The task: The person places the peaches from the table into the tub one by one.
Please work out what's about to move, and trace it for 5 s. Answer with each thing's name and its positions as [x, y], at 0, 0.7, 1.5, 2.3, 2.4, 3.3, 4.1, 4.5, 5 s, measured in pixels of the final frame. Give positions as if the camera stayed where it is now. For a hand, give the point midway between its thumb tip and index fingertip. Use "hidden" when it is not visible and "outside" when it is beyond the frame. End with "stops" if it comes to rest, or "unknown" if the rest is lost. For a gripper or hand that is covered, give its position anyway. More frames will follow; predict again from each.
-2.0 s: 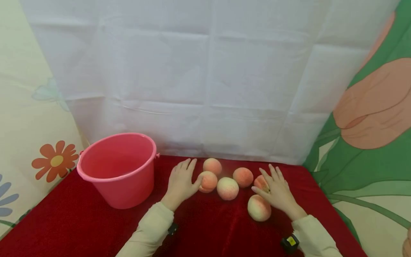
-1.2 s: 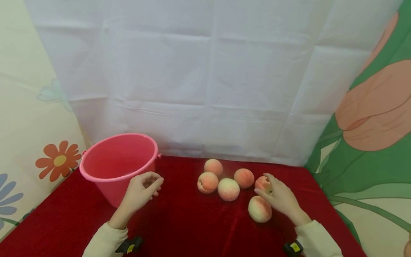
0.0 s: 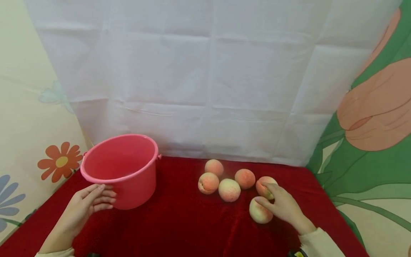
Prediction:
pale yellow-pink peach: [261, 210] [261, 210] [261, 210] [261, 210] [261, 210] [260, 210] [258, 203] [258, 197] [259, 188]
left hand: [107, 190] [100, 179] [100, 176] [99, 179] [100, 177] [100, 175] [99, 176] stops
right hand: [262, 193] [261, 194] [258, 196] [255, 211] [254, 213] [256, 214] [255, 206] [255, 200] [257, 192]

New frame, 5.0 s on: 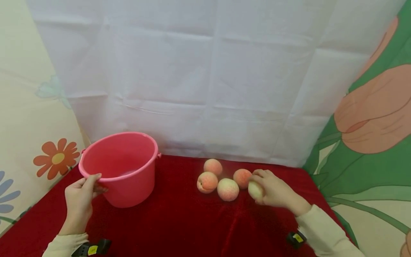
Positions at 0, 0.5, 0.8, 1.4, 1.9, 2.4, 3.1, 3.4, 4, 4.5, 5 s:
pale yellow-pink peach: [258, 188] [257, 181] [256, 178] [245, 171] [239, 167] [231, 163] [217, 157] [210, 155] [204, 152] [194, 153] [185, 154]
right hand: [256, 192] [255, 183] [253, 181] [242, 173] [236, 170] [228, 166] [213, 158] [207, 157] [200, 155] [190, 156] [180, 156]

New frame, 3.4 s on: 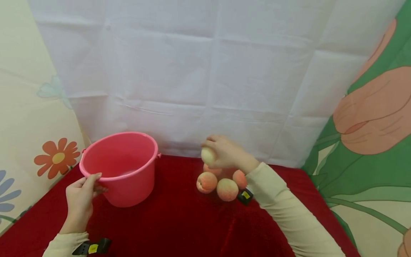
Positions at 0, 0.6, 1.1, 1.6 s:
pale yellow-pink peach: [210, 155] [204, 152] [194, 153] [185, 154]
right hand: [206, 157] [200, 154] [190, 156] [180, 156]

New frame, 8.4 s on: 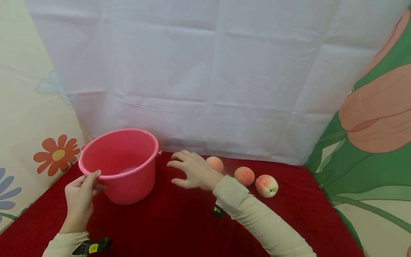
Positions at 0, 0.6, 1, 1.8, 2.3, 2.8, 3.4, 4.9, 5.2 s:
right hand: [170, 174] [185, 179] [192, 181] [206, 183] [214, 185] [220, 187] [222, 191] [227, 190] [228, 188]

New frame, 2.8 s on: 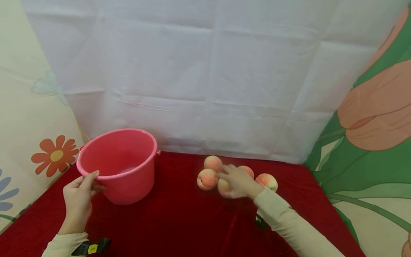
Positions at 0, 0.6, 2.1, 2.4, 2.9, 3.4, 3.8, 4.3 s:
pale yellow-pink peach: [228, 187] [228, 187] [229, 186] [229, 184] [229, 179] [230, 171] [230, 168] [231, 161]
right hand: [219, 186] [222, 190] [226, 189] [227, 188] [227, 183] [228, 175] [228, 171] [230, 164]

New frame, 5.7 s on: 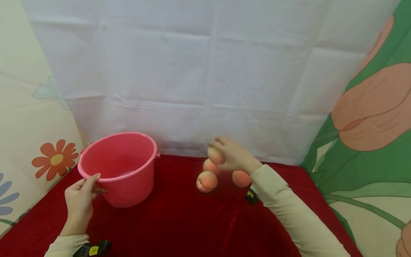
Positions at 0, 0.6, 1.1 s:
pale yellow-pink peach: [217, 154] [207, 151] [197, 149]
right hand: [214, 157] [204, 154] [195, 152]

